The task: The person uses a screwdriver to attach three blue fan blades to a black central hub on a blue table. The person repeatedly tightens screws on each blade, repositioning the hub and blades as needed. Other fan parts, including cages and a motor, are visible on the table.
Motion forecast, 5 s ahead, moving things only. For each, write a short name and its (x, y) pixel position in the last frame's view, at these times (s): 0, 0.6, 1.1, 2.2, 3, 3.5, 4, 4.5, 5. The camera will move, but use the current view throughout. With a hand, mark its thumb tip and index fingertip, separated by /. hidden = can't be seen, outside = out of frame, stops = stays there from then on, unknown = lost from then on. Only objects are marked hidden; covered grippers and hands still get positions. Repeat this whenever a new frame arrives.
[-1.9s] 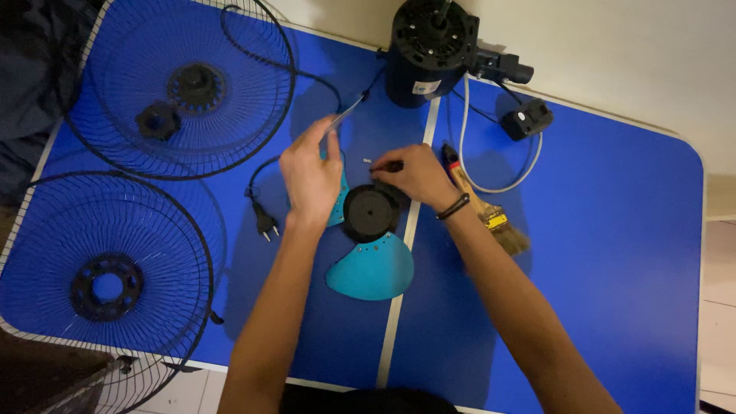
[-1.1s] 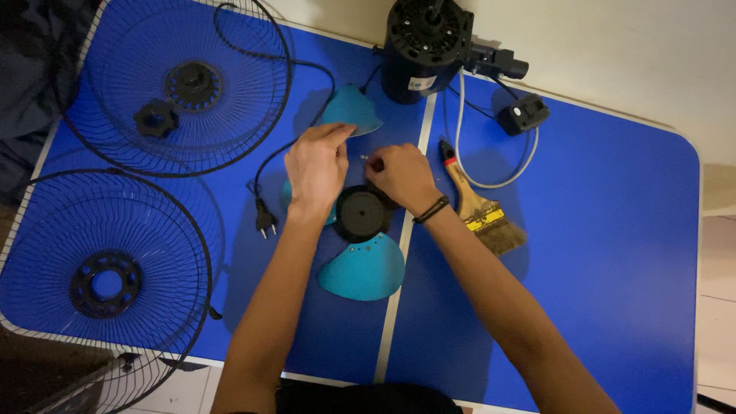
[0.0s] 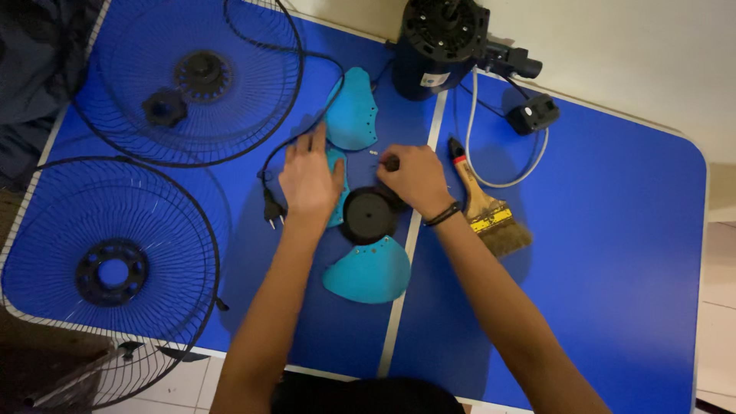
black fan hub with two blue blades: (368, 215) (376, 222) (377, 225) (377, 225) (383, 220) (373, 197) (378, 205) stops
small black screwdriver: (391, 164) (378, 166) (387, 165) (406, 180) (433, 172) (446, 184) (438, 178) (430, 185) (424, 183)
left hand: (341, 163)/(321, 121) (344, 164)/(335, 144) (366, 166)/(372, 158) (366, 161)/(364, 162) (386, 251)/(399, 199) (401, 216)/(355, 176) (402, 222)/(387, 187) stops
right hand: (379, 166)/(383, 159) (370, 169)/(374, 164) (376, 166)/(377, 157) (391, 176)/(393, 173) (423, 179)/(432, 161) (443, 177)/(461, 170) (443, 176)/(453, 161) (431, 184)/(444, 173) (424, 181)/(444, 164)

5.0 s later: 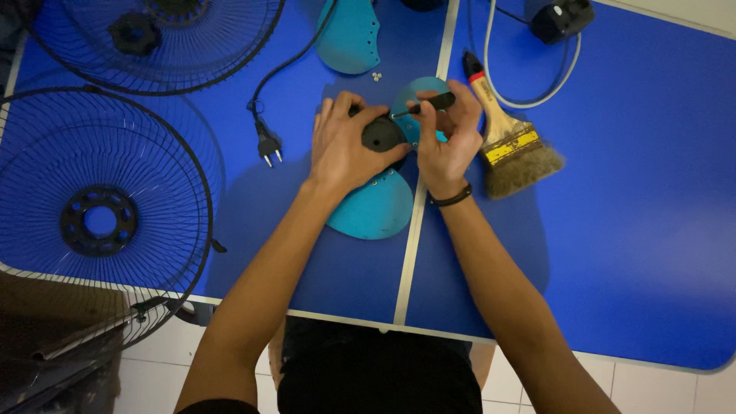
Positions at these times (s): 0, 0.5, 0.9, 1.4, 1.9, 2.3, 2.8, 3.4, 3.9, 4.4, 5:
right hand: (425, 104)/(449, 81) (433, 90)/(450, 67) (434, 93)/(447, 65) (429, 93)/(439, 72) (423, 98)/(431, 61) (426, 91)/(435, 66) (436, 88)/(452, 63) (425, 91)/(442, 65) (423, 89)/(441, 66) (427, 92)/(436, 59) (429, 91)/(443, 69)

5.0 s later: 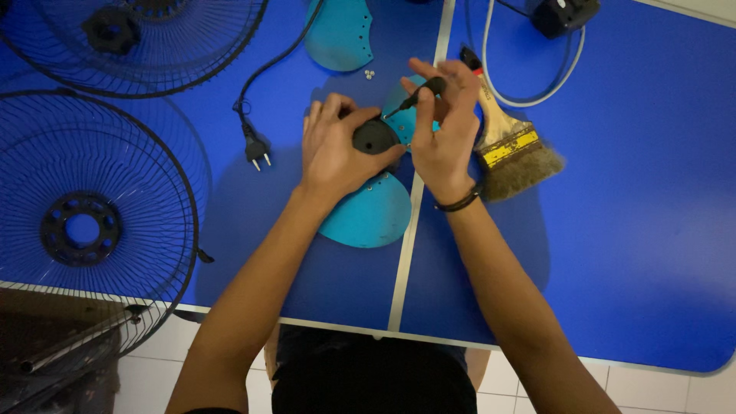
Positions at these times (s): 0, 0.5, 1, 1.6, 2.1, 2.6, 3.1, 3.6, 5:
right hand: (424, 87)/(439, 63) (429, 83)/(438, 71) (420, 93)/(434, 72) (419, 89)/(431, 75) (429, 96)/(432, 72) (426, 95)/(448, 69) (428, 93)/(443, 91) (423, 94)/(441, 96) (418, 95)/(442, 101)

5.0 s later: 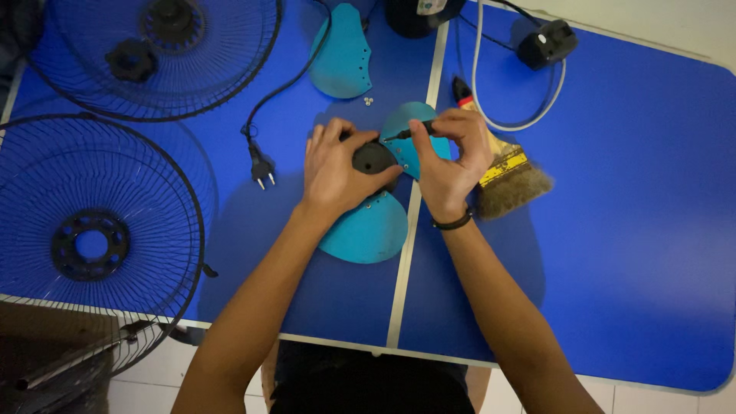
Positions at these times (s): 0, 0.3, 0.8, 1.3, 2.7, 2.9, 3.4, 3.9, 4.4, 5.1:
small black screwdriver: (409, 132) (410, 126) (408, 132) (409, 125) (439, 118) (446, 134) (407, 146) (421, 141) (429, 133) (451, 116)
small silver screw: (383, 140) (383, 139) (383, 138) (383, 138) (385, 140) (385, 140) (385, 143) (388, 142) (368, 128) (358, 107)
left hand: (397, 172)/(375, 136) (397, 172)/(375, 136) (396, 172)/(375, 135) (397, 172)/(376, 135) (397, 172)/(377, 137) (396, 173)/(376, 138) (397, 170)/(379, 135) (385, 154)/(382, 134) (365, 133)/(362, 127) (355, 108)/(351, 106)
right hand: (413, 122)/(436, 127) (420, 120)/(433, 113) (415, 122)/(431, 124) (418, 128)/(432, 123) (452, 108)/(452, 86) (424, 122)/(422, 119) (389, 141)/(399, 140) (393, 142)/(399, 143) (401, 128)/(400, 133) (426, 105)/(421, 109)

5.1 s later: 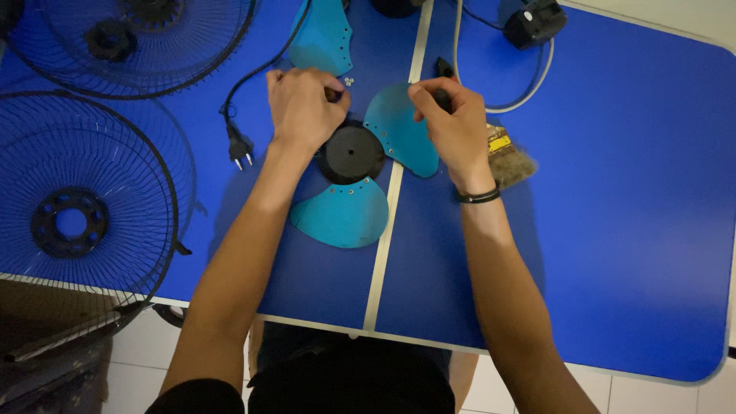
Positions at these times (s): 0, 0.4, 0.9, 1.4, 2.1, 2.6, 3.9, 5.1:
small black screwdriver: (438, 100) (435, 93) (427, 106) (416, 97) (406, 103) (400, 108) stops
left hand: (344, 94)/(340, 91) (348, 94)/(343, 93) (379, 163)/(367, 112) stops
right hand: (413, 89)/(409, 94) (418, 102)/(411, 84) (427, 93)/(438, 68) (413, 98)/(431, 63) (403, 105)/(417, 70) (393, 107)/(406, 75) (405, 100)/(416, 74) (404, 104)/(412, 70)

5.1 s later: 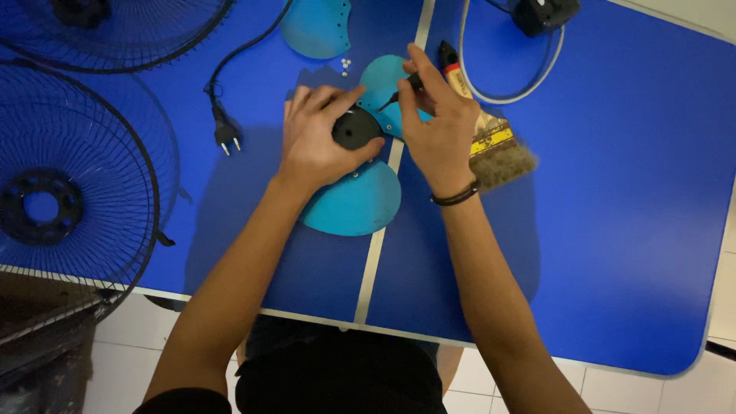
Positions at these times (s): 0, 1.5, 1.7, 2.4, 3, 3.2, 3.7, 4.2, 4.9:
right hand: (402, 84)/(413, 46) (405, 76)/(415, 47) (399, 81)/(407, 47) (415, 78)/(434, 57) (416, 77)/(429, 45) (402, 87)/(410, 50) (401, 79)/(415, 45) (399, 87)/(417, 68) (400, 86)/(413, 63)

